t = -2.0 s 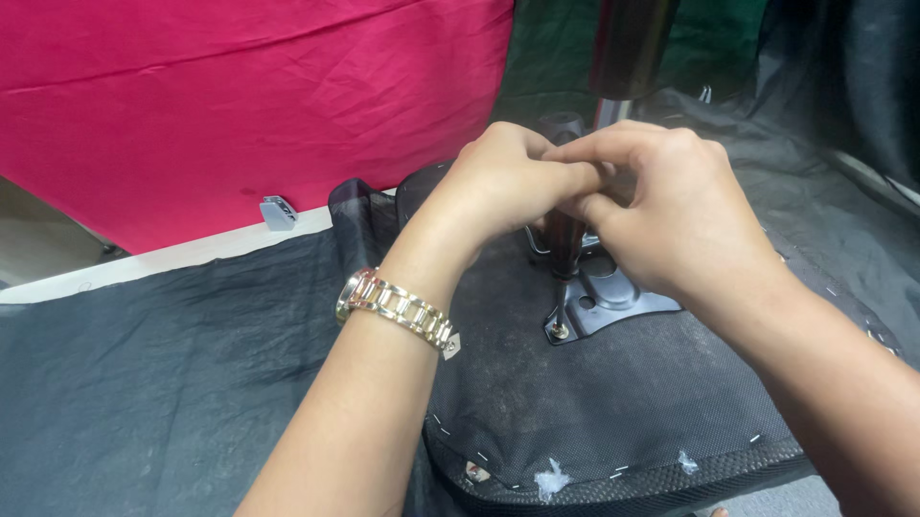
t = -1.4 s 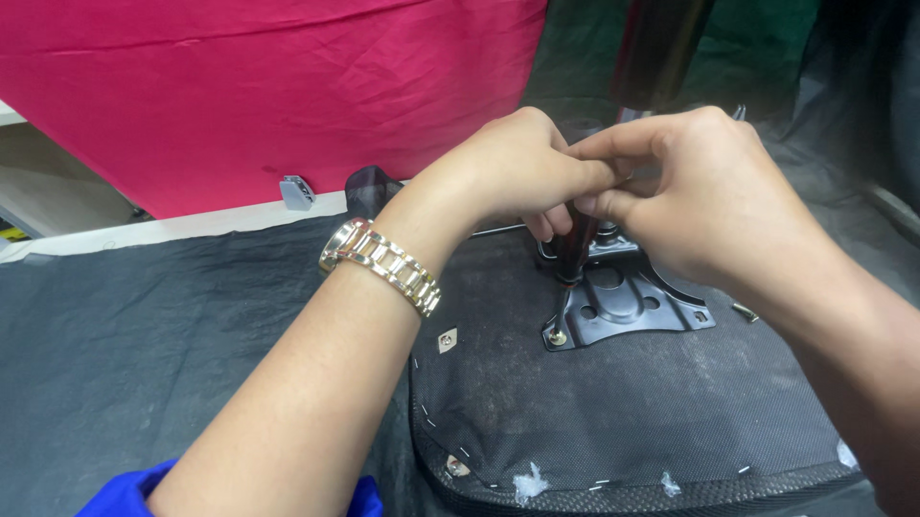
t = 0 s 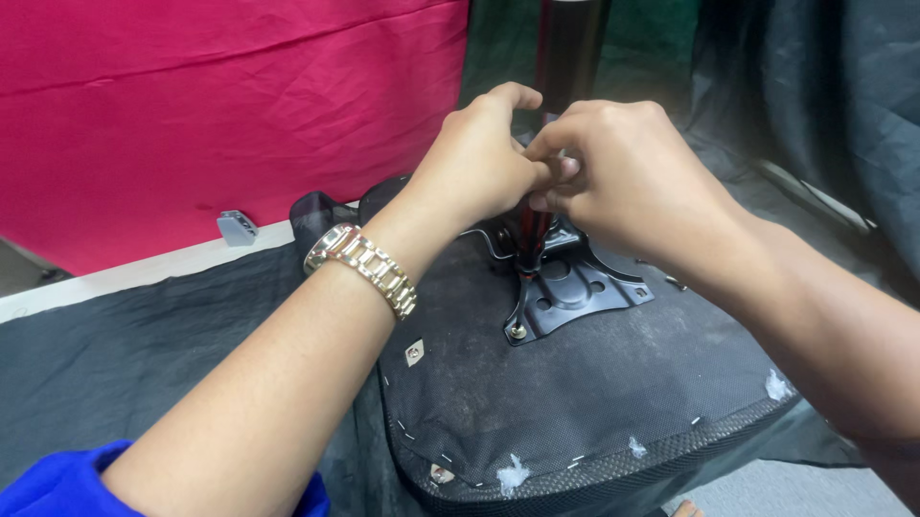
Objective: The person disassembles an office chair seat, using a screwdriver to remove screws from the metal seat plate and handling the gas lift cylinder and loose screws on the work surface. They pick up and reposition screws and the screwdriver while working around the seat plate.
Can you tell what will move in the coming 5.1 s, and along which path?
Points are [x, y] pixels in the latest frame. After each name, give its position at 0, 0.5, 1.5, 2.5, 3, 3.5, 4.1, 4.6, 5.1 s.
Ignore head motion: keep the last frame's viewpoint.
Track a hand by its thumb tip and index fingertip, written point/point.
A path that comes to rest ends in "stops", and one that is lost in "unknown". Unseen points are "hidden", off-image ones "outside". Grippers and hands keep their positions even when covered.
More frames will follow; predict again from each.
red and black screwdriver: [533, 237] [519, 244] [548, 231] [516, 250] [498, 243] [506, 253] [513, 263] [510, 259] [507, 255]
brass-colored screw: [516, 332] [518, 339] [534, 319] [507, 327] [509, 318] [502, 325] [504, 334] [507, 333] [497, 333]
left hand: [562, 173]/[527, 99] [530, 203]/[534, 146] [572, 137]/[574, 177] [525, 180]/[530, 209] [470, 88]/[545, 122] [505, 124]/[544, 126] [521, 138]/[561, 159] [515, 151]/[542, 167] [498, 135]/[540, 184]
right hand: [545, 193]/[534, 155] [545, 207]/[517, 177] [591, 96]/[541, 107] [589, 101]/[579, 93] [523, 119]/[516, 104] [577, 92]/[595, 78] [558, 102]/[556, 99] [581, 79]/[587, 77] [559, 100]/[553, 96]

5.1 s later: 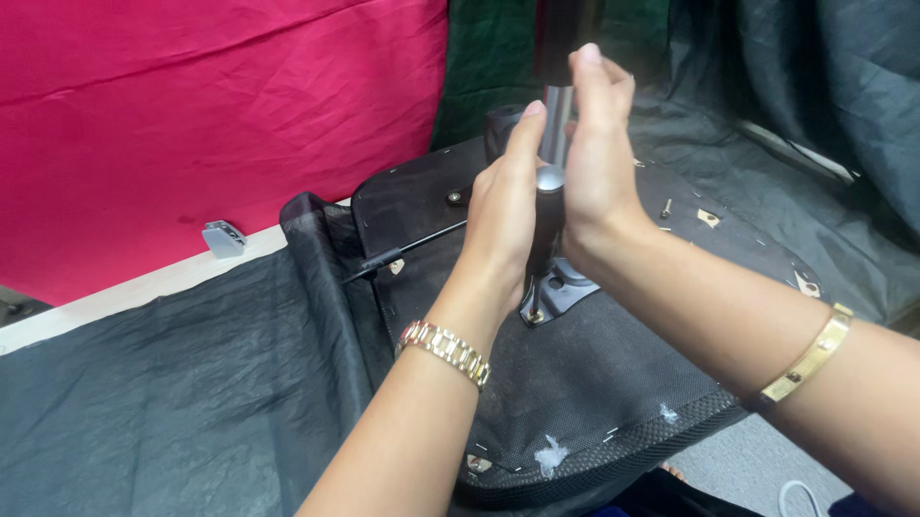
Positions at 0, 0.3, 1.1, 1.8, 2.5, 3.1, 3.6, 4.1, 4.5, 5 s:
red and black screwdriver: [543, 237] [542, 243] [541, 173] [548, 215] [583, 178] [602, 164] [571, 152] [396, 258] [383, 260] [382, 266]
brass-colored screw: [535, 316] [538, 315] [541, 309] [543, 304] [548, 305] [575, 292] [604, 290] hidden hidden hidden
left hand: [531, 111]/[568, 159] [530, 109]/[582, 132] [567, 123]/[576, 157] [543, 75]/[572, 122] [539, 258]/[530, 244] [582, 296]/[571, 291] [519, 269]/[521, 250] [412, 333]/[419, 315] stops
right hand: [595, 68]/[576, 64] [580, 68]/[570, 65] [621, 35]/[593, 34] [536, 195]/[524, 106] [572, 179]/[576, 91] [596, 169]/[616, 87] [556, 156]/[607, 64] [387, 269]/[379, 192] [378, 269]/[365, 195] [374, 270]/[358, 196]

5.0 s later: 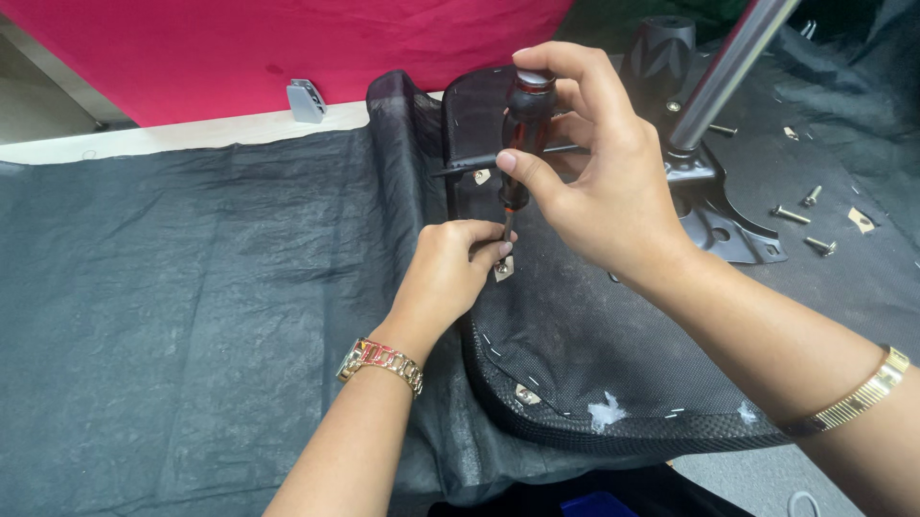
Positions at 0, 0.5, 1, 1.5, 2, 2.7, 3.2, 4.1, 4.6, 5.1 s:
red and black screwdriver: [520, 155] [517, 162] [499, 179] [497, 187] [510, 206] hidden hidden hidden [532, 177] [507, 178]
left hand: [504, 245]/[509, 232] [504, 250]/[508, 238] outside/[508, 9] [534, 19]/[558, 70] outside/[556, 7] outside/[526, 11] [552, 28]/[539, 18] [526, 17]/[504, 48] [518, 62]/[519, 76] [468, 70]/[517, 79]
right hand: [505, 158]/[527, 57] [491, 102]/[525, 73] [470, 116]/[491, 83] [496, 131]/[508, 91] [546, 24]/[520, 44] outside/[439, 61] outside/[462, 102] outside/[544, 67] outside/[515, 48] [481, 137]/[481, 70]

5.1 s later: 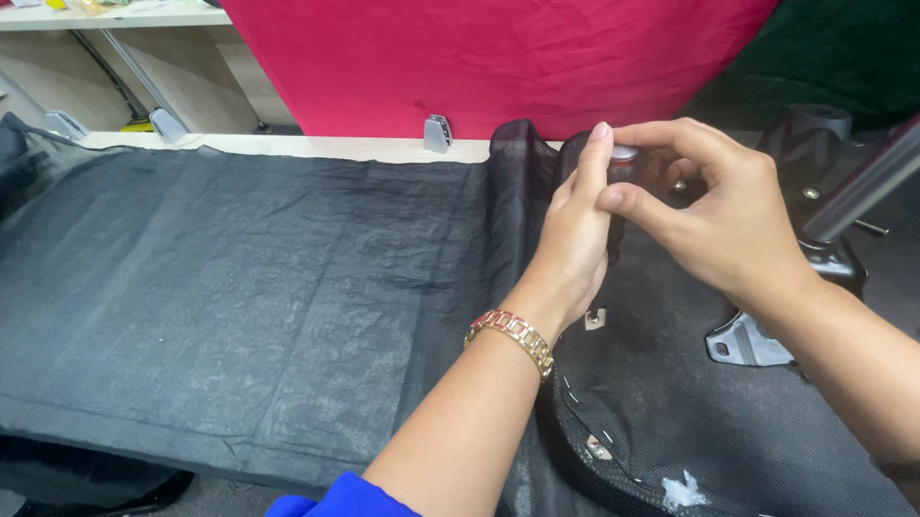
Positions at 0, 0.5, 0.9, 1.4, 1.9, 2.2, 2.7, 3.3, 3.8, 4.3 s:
red and black screwdriver: [614, 233] [615, 228] [626, 232] [621, 230] [625, 233] [625, 227] [628, 235] hidden hidden [641, 252]
left hand: [596, 133]/[640, 145] [603, 129]/[653, 154] [616, 138]/[652, 148] [618, 140]/[660, 153] [635, 143]/[665, 171] [632, 143]/[658, 166] [658, 136]/[647, 143] [661, 111]/[669, 165] [682, 115]/[671, 155] [682, 112]/[688, 135]
right hand: [599, 192]/[611, 135] [625, 191]/[625, 141] [626, 207]/[644, 154] [621, 197]/[627, 147] [631, 182]/[646, 135] [634, 196]/[628, 142] [640, 189]/[656, 136] [615, 206]/[617, 171] [619, 220]/[621, 173] [670, 221]/[658, 164]

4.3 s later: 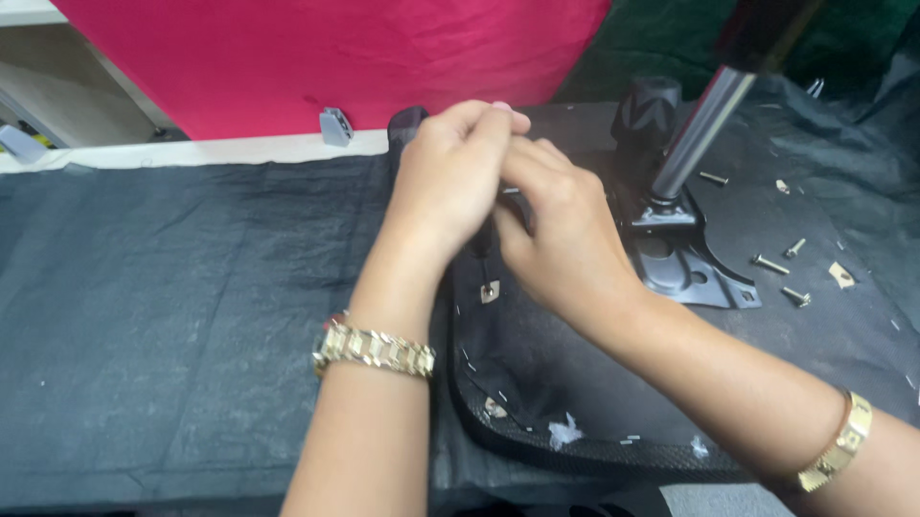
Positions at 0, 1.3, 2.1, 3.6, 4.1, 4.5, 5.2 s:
red and black screwdriver: [484, 233] [488, 186] [493, 193] [489, 211] [497, 201] [499, 205] [491, 203]
left hand: [498, 105]/[517, 123] [509, 83]/[544, 122] [501, 88]/[538, 100] [502, 93]/[542, 128] [491, 96]/[530, 126] [506, 101]/[546, 152] [491, 123]/[527, 150]
right hand: [497, 203]/[470, 155] [468, 170]/[486, 129] [480, 172]/[483, 126] [482, 171]/[484, 129] [508, 169]/[488, 128] [488, 175]/[496, 150] [470, 174]/[506, 114]

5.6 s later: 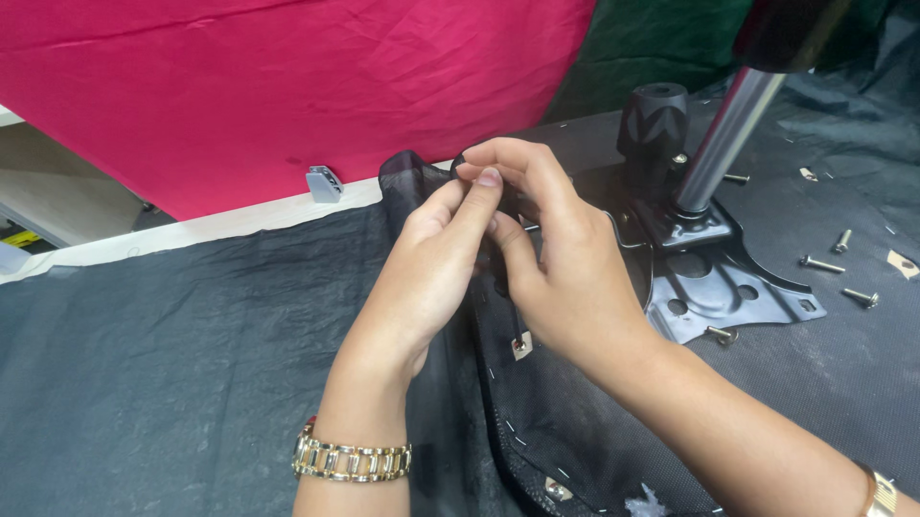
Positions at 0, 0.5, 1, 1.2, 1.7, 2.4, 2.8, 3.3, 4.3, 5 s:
red and black screwdriver: [499, 270] [506, 270] [509, 261] [501, 276] [493, 275] [506, 251] [507, 266] [500, 271] [498, 277] [507, 272]
left hand: [487, 178]/[522, 192] [511, 180]/[541, 190] [499, 186]/[536, 195] [491, 189]/[533, 206] [483, 184]/[526, 202] [503, 182]/[535, 169] [523, 172]/[532, 132] [512, 181]/[541, 144] [502, 174]/[524, 166] [508, 178]/[537, 179]
right hand: [491, 215]/[479, 157] [502, 224]/[499, 157] [484, 238]/[481, 173] [480, 236]/[474, 172] [482, 229]/[477, 173] [485, 245]/[483, 163] [498, 225]/[507, 152] [492, 221]/[489, 165] [481, 212]/[496, 154] [489, 234]/[491, 168]

